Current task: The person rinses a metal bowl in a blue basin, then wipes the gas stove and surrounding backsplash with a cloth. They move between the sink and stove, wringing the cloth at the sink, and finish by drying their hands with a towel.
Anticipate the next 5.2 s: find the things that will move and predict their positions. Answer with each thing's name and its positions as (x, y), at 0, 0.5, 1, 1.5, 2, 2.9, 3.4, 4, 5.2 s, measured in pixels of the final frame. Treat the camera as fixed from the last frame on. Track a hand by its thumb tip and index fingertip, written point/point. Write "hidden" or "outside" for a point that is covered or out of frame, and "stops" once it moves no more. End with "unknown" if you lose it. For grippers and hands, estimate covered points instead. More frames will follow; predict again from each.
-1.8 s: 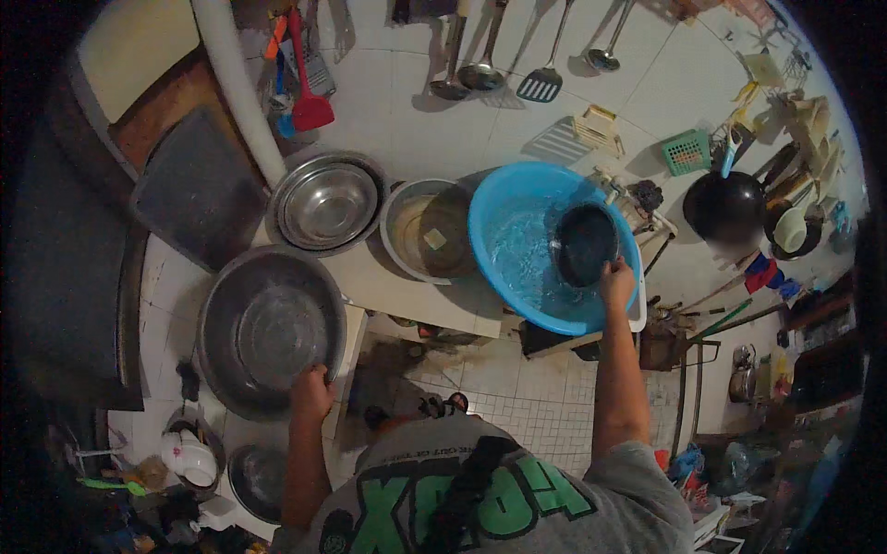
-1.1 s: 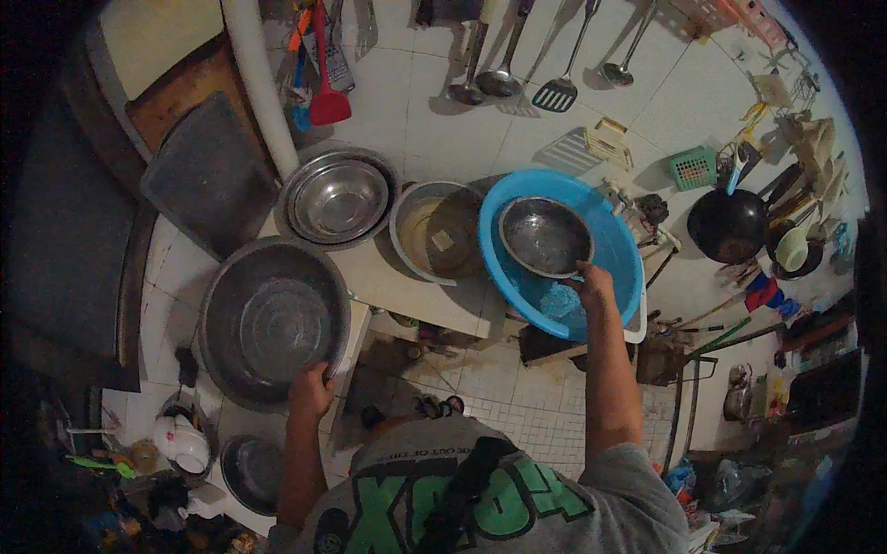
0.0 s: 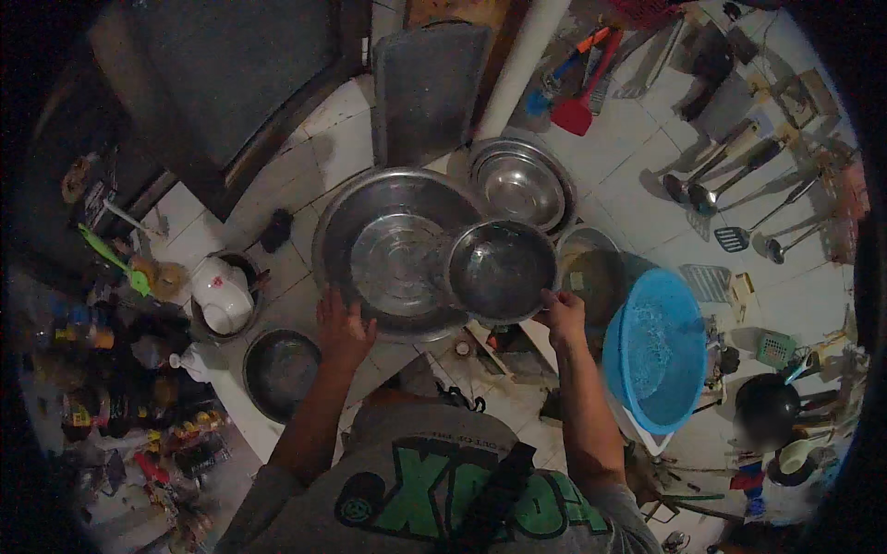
small steel bowl: (502, 271) (483, 212) (468, 226) (687, 350) (648, 341) (680, 311) (535, 270) (496, 188) (679, 367)
left hand: (374, 319)/(357, 300) (371, 324)/(355, 312) (405, 338)/(396, 319) (430, 339)/(421, 325) (426, 335)/(415, 324) (419, 330)/(409, 325) (375, 318)/(363, 306) (364, 324)/(345, 302) (352, 319)/(337, 301)
right hand: (544, 290)/(542, 296) (519, 246)/(539, 223) (534, 272)/(543, 282) (688, 376)/(688, 378) (656, 368)/(655, 368) (694, 353)/(690, 352) (575, 302)/(572, 307) (535, 220)/(542, 213) (684, 393)/(688, 394)

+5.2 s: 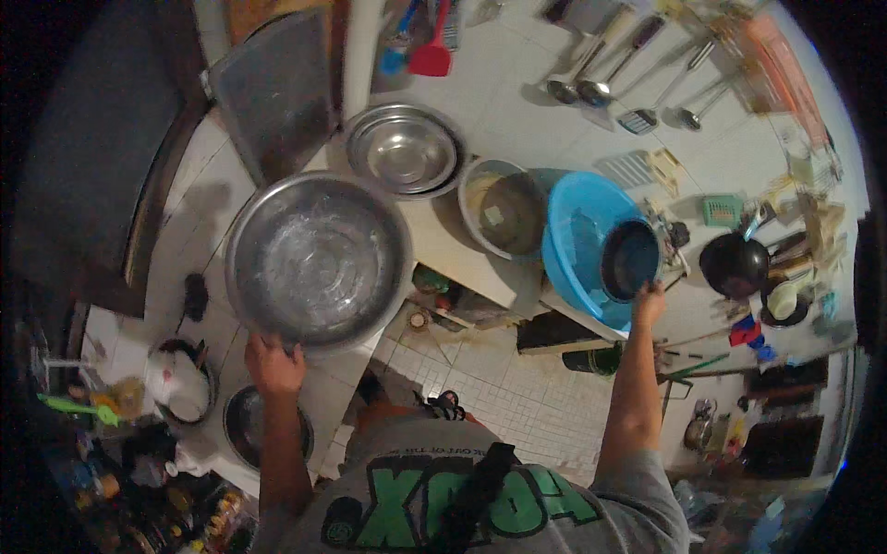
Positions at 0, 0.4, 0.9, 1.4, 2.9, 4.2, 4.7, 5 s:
small steel bowl: (631, 259) (608, 247) (568, 237) (585, 193) (369, 190) (602, 247) stops
blue plastic basin: (596, 252) (596, 252) (596, 252) (596, 252) (596, 252) (578, 247) (559, 246) (556, 247)
left hand: (295, 348)/(275, 338) (343, 376)/(321, 357) (362, 396)/(338, 379) (335, 361)/(308, 347) (332, 364)/(310, 347) (566, 334)/(557, 315) (549, 342)/(551, 328) (523, 351)/(525, 347)
right hand: (646, 282)/(650, 281) (619, 265)/(624, 266) (600, 259)/(595, 260) (629, 226)/(619, 227) (433, 222)/(442, 229) (638, 293)/(620, 296) (670, 308)/(652, 310) (664, 338)/(651, 338)

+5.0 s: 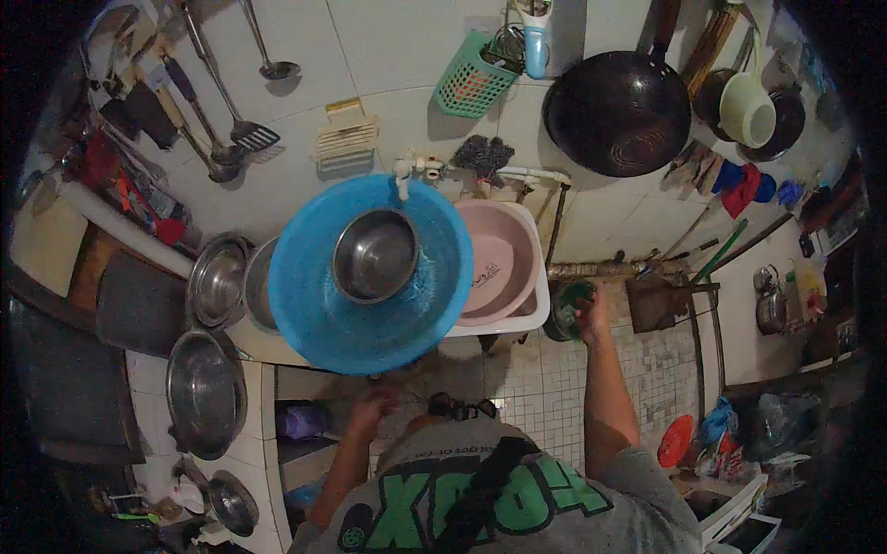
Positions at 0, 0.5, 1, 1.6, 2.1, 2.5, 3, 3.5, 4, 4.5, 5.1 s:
blue plastic basin: (371, 274) (380, 276) (386, 274) (383, 272) (372, 271) (370, 271) (373, 272) (374, 272) (377, 270) (365, 271) (330, 250)
stained grey metal pot: (258, 285) (258, 285) (258, 285) (258, 285) (282, 293) (274, 305) (268, 299) (260, 299) (260, 294) (260, 294) hidden
left hand: (383, 397)/(389, 390) (360, 371)/(349, 355) (347, 361)/(345, 352) (282, 332)/(290, 331) (308, 334)/(311, 329) (324, 333)/(329, 333) (337, 342)/(341, 338) (342, 350)/(332, 334) (349, 366)/(346, 356) (429, 392)/(432, 379) (389, 328)/(366, 326)
right hand: (600, 282)/(589, 289) (583, 387)/(581, 392) (553, 395)/(555, 396) (425, 345)/(415, 338) (414, 345)/(406, 331) (408, 349)/(402, 337) (411, 350)/(406, 341) (433, 340)/(425, 335) (458, 350)/(447, 366) (505, 409)/(507, 418) (614, 433)/(607, 437)

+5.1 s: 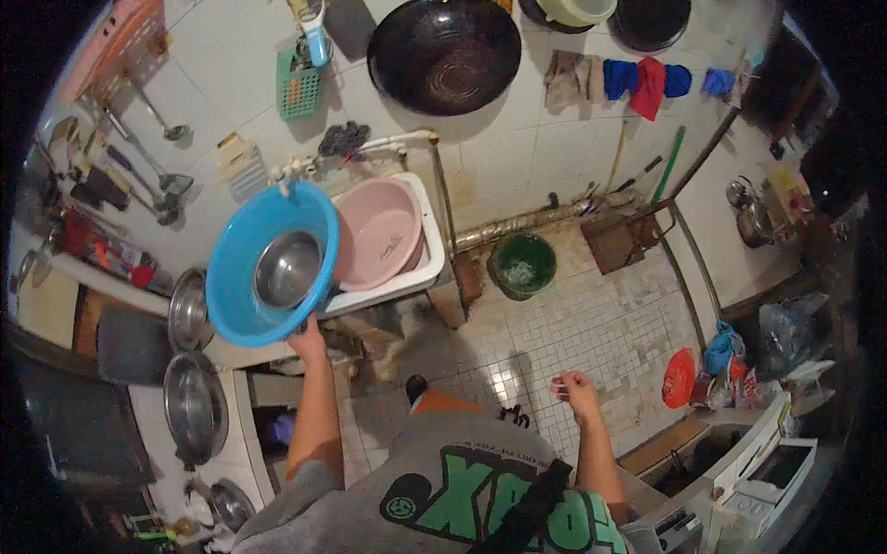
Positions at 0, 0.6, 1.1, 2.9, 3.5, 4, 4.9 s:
blue plastic basin: (273, 265) (286, 242) stops
left hand: (309, 310)/(295, 315) (351, 327)/(342, 324) (594, 237)/(594, 228) (764, 175)/(761, 172) (735, 146)/(728, 143) (708, 93)/(704, 92) (742, 146)/(741, 154)
right hand: (564, 373)/(559, 379) (568, 355)/(563, 362) (652, 330)/(646, 337) (763, 207)/(765, 213) (758, 154)/(758, 158) (726, 105)/(726, 109) (704, 105)/(702, 107)

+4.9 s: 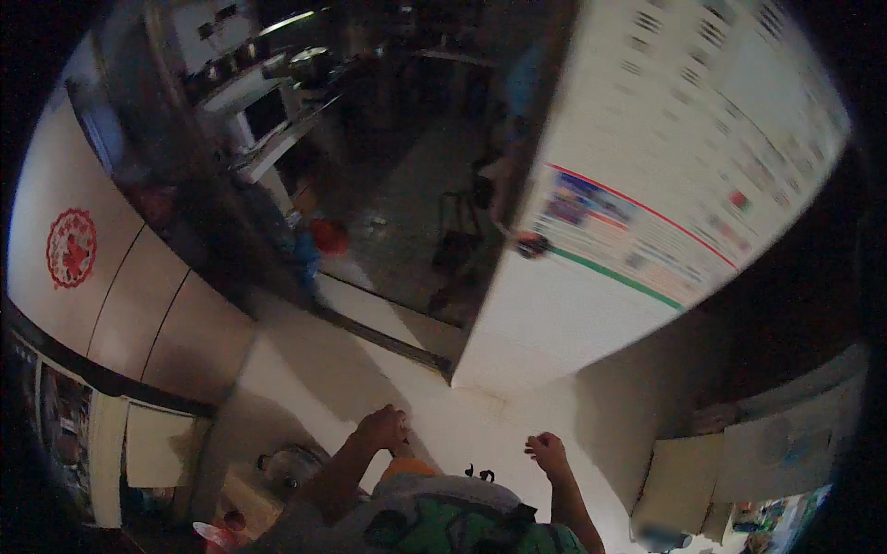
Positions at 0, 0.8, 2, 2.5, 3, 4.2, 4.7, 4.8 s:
beige wiping cloth: (550, 86) (550, 86) (550, 86) (537, 80) (404, 73) (369, 43) (347, 64) (348, 64)
left hand: (405, 432)/(400, 418) (315, 299)/(311, 293) (354, 152)/(353, 153) (373, 132)/(369, 135) (398, 86)/(400, 85) (356, 55)/(353, 57) (351, 73)/(339, 72) (354, 74)/(342, 74)
right hand: (527, 437)/(528, 443) (353, 250)/(358, 250) (518, 106)/(524, 108) (514, 90)/(517, 94) (411, 79)/(412, 83) (372, 53)/(368, 52) (378, 69)/(375, 68) (380, 70)/(378, 70)

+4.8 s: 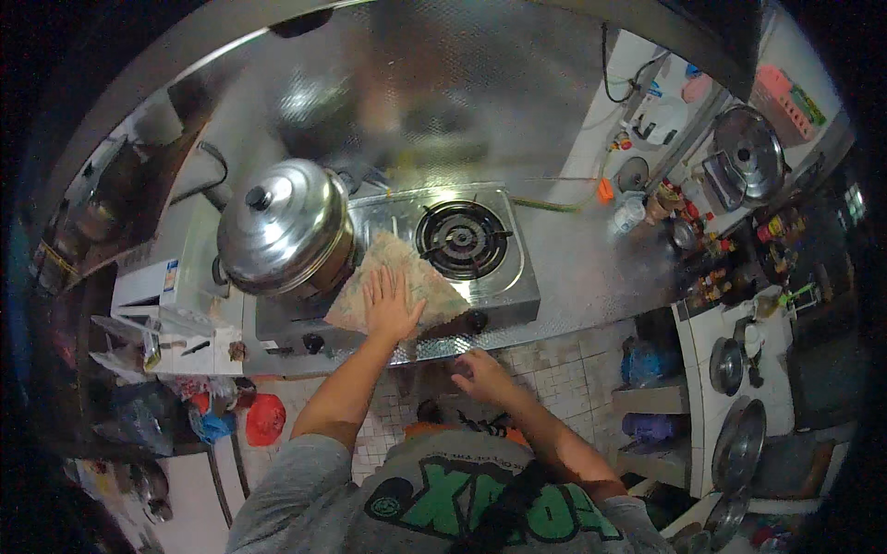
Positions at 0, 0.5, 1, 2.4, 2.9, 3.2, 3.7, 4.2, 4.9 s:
beige wiping cloth: (394, 288) (509, 291) (520, 264) (386, 221) (393, 242) (377, 232) (393, 218) (438, 208) (435, 210)
left hand: (420, 301)/(399, 271) (517, 320)/(522, 296) (523, 270)/(517, 237) (375, 263)/(369, 246) (390, 258)/(372, 246) (371, 228)/(349, 211) (394, 188)/(386, 207) (449, 187)/(429, 202) (420, 218)/(413, 216)
right hand: (454, 379)/(457, 365) (513, 370)/(514, 359) (556, 375)/(557, 371) (557, 358)/(559, 356) (558, 358)/(560, 356) (559, 365)/(560, 367) (564, 344)/(563, 346) (566, 343)/(567, 343) (558, 346)/(557, 346)

